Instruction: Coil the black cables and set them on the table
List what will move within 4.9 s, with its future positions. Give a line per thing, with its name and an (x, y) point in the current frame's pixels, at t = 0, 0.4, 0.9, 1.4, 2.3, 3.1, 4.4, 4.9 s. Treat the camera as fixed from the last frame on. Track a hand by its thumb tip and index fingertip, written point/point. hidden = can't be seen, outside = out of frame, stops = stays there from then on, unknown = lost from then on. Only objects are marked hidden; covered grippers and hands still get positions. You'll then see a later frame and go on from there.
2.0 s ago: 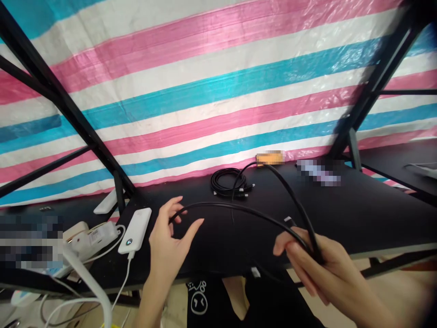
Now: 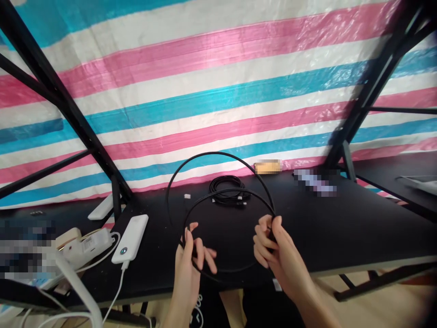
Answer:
black cable: (225, 208) (239, 247) (243, 276) (240, 251) (240, 245) (229, 237) (242, 255) (225, 238)
left hand: (192, 230)/(199, 223) (220, 258)/(214, 267) (241, 277)/(236, 272) (212, 247)/(214, 261) (235, 244)/(230, 242) (226, 221)/(222, 225) (215, 251)/(205, 283) (186, 229)/(186, 261)
right hand: (276, 215)/(262, 229) (259, 246)/(285, 201) (254, 255)/(276, 282) (264, 241)/(271, 254) (248, 238)/(241, 232) (237, 227)/(227, 223) (255, 235)/(252, 235) (248, 229)/(257, 254)

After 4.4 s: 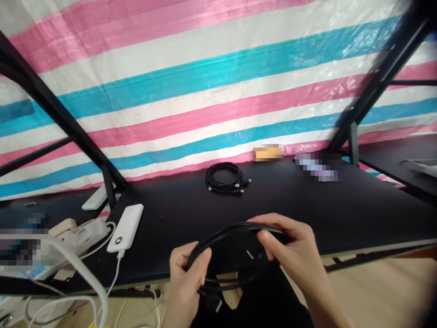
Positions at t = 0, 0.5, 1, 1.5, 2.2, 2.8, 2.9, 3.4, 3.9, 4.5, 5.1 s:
black cable: (236, 251) (219, 232) (237, 236) (242, 236) (234, 231) (226, 265) (226, 268) (212, 262) (212, 260) (226, 248) (231, 259)
left hand: (206, 248)/(196, 278) (175, 223)/(176, 256) (210, 226)/(211, 237) (221, 239)/(218, 232) (224, 248)/(218, 258) (209, 270)/(199, 248) (203, 264)/(201, 248) (174, 251)/(180, 265) (188, 253)/(182, 245) (194, 238)/(204, 254) (207, 238)/(198, 268)
right hand: (251, 230)/(248, 228) (243, 222)/(253, 247) (267, 207)/(282, 234) (266, 206)/(275, 223) (261, 210)/(281, 235) (235, 249)/(233, 245) (235, 252)/(231, 244) (228, 246)/(223, 241) (223, 241)/(224, 248) (240, 241)/(235, 237) (235, 262)/(227, 234)

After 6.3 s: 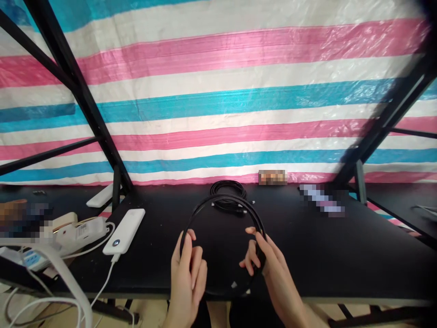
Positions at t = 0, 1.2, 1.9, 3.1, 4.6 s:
black cable: (224, 244) (239, 263) (246, 267) (211, 269) (221, 251)
left hand: (191, 236)/(199, 238) (213, 233)/(212, 252) (221, 250)/(232, 233) (188, 245)/(193, 252) (196, 241)/(191, 268)
right hand: (257, 232)/(244, 230) (263, 239)/(255, 246) (265, 247)/(257, 238) (239, 239)/(243, 257) (241, 245)/(240, 256)

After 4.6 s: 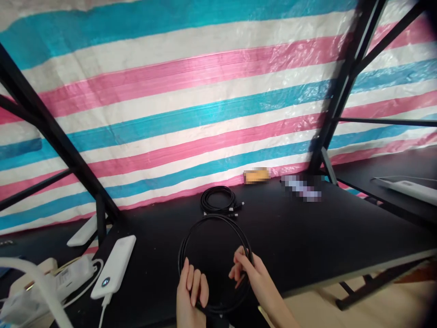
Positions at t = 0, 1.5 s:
black cable: (216, 262) (221, 200)
left hand: (190, 258)/(189, 289) (204, 200)/(198, 201)
right hand: (234, 251)/(235, 262) (244, 190)/(243, 187)

